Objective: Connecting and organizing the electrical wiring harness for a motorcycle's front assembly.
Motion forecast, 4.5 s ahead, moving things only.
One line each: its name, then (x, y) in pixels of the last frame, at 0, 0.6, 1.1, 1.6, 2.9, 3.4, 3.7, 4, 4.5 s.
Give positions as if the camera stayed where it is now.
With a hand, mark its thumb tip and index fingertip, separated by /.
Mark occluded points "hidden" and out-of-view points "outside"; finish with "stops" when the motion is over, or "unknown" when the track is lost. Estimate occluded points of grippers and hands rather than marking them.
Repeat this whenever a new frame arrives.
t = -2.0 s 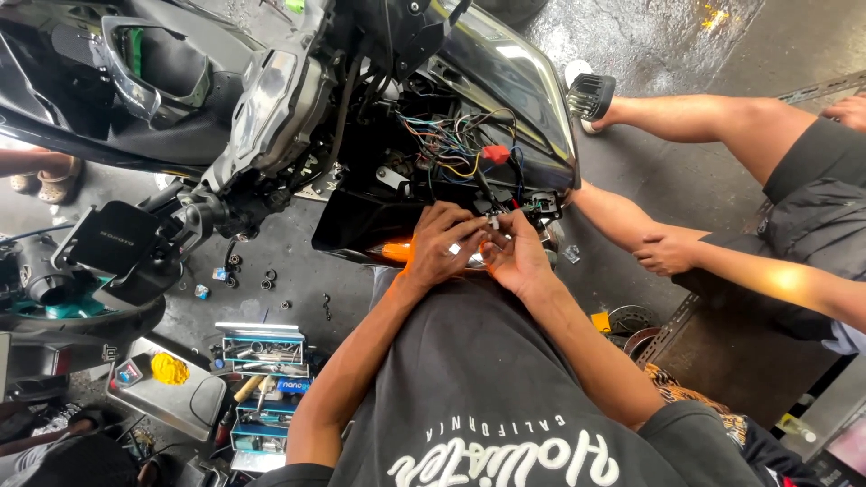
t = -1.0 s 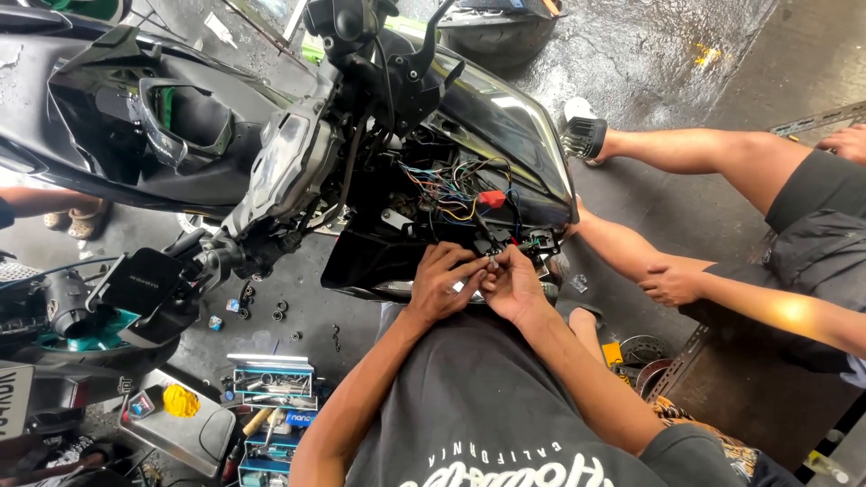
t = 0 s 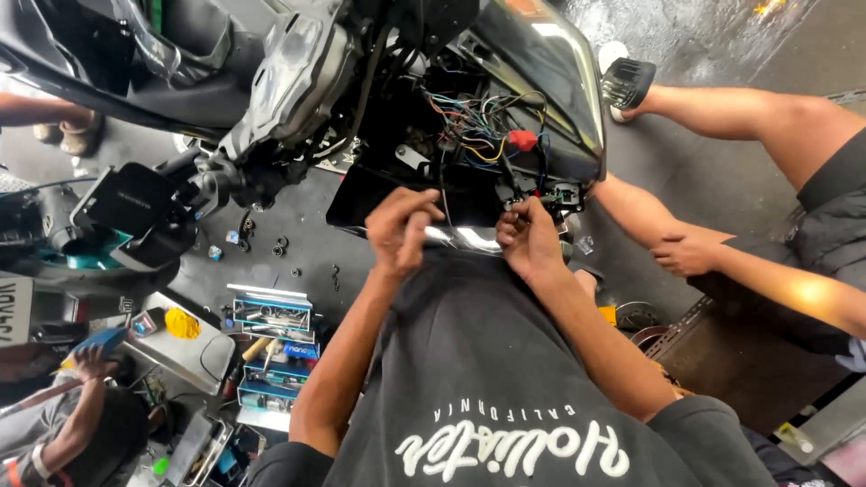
multicolored wiring harness with black connectors and red relay: (498, 143) (500, 140) (501, 140) (500, 139) (501, 140) (503, 139) (498, 142) (513, 107) (513, 107)
left hand: (431, 214)/(445, 196) (342, 201)/(351, 184) (347, 203)/(353, 187) (351, 202)/(356, 186) (358, 201)/(360, 186) (363, 199)/(364, 185) (369, 195)/(370, 181) (373, 198)/(377, 183) (378, 294)/(378, 270)
right hand: (512, 205)/(520, 214) (515, 206)/(522, 212) (516, 204)/(523, 211) (517, 205)/(520, 212) (516, 207)/(519, 217) (514, 209)/(519, 216) (515, 214)/(513, 218) (525, 239)/(521, 223) (432, 299)/(448, 285)

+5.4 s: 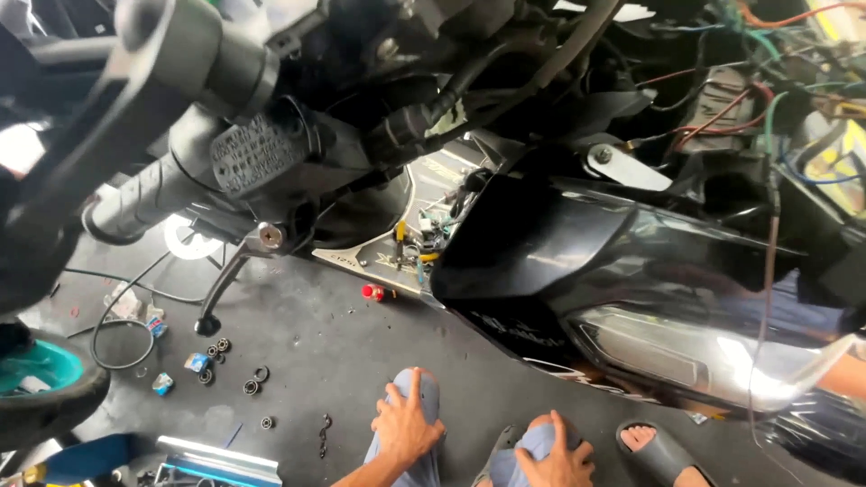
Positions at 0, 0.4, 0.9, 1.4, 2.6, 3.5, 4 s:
left hand: (438, 424)/(414, 371) (438, 414)/(420, 365) (438, 411)/(421, 361) (443, 404)/(421, 373) (595, 140)/(492, 52) (580, 124)/(493, 42) (591, 126)/(468, 44)
right hand: (520, 447)/(560, 416) (522, 442)/(559, 407) (518, 443)/(554, 407) (523, 456)/(559, 418) outside/(552, 464) outside unknown

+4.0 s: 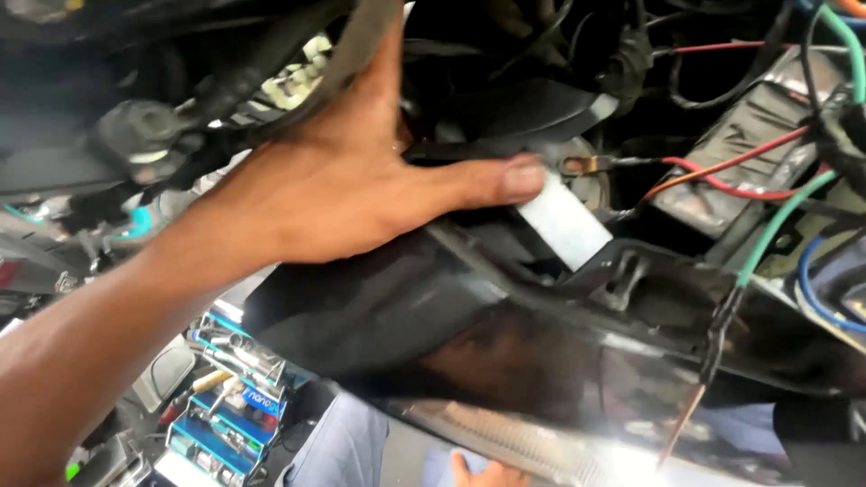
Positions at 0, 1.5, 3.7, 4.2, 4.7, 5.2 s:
left hand: (530, 182)/outside (608, 127)/(485, 27) (620, 92)/outside (639, 63)/outside (571, 226)/(492, 77) (582, 155)/(604, 140)

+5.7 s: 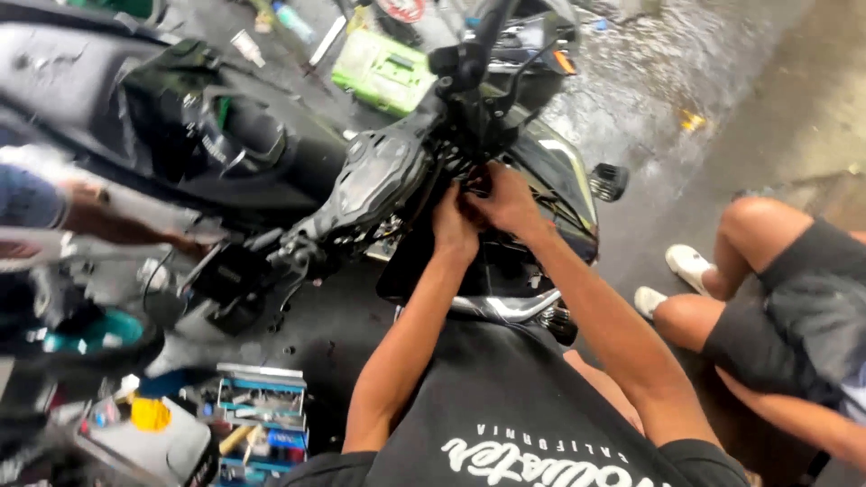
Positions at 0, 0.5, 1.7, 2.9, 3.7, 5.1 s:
multicolored wiring harness with black connectors and red relay: (521, 216) (518, 213) (520, 226) (527, 227) (557, 195) outside
left hand: (457, 180)/(464, 182) (458, 170)/(468, 173) (478, 174)/(487, 174) (473, 181)/(488, 176) (529, 183)/(539, 170) (319, 480)/(331, 372)
right hand: (464, 194)/(477, 181) (464, 186)/(469, 173) (468, 191)/(471, 179) (474, 192)/(474, 181) (557, 191)/(564, 179) outside

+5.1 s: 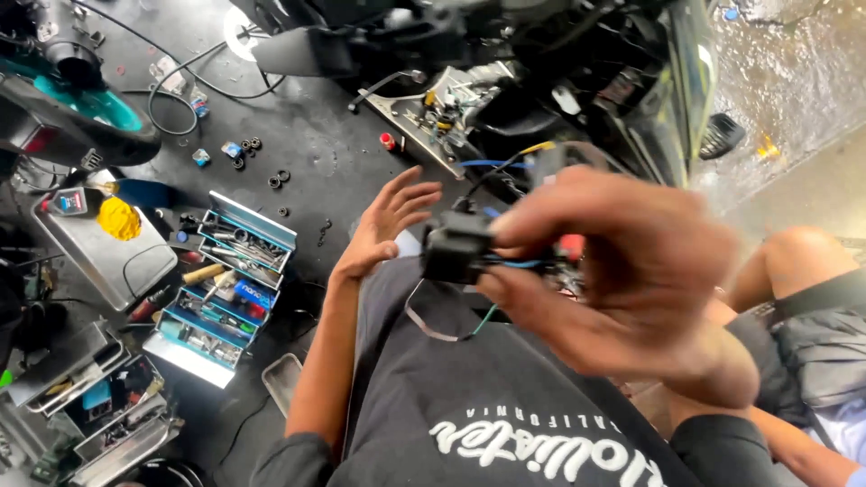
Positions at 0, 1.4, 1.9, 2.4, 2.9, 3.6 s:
multicolored wiring harness with black connectors and red relay: (528, 237) (477, 88) (465, 87) stops
left hand: (396, 267)/(425, 181) (339, 205)/(329, 205) (337, 195)/(328, 193) (346, 236)/(339, 233) (369, 283)/(368, 272) (462, 148)/(454, 133)
right hand: (496, 266)/(536, 223) (486, 51)/(488, 44) (475, 45)/(486, 35) (439, 262)/(441, 262) (429, 318)/(435, 335) (541, 336)/(548, 351)

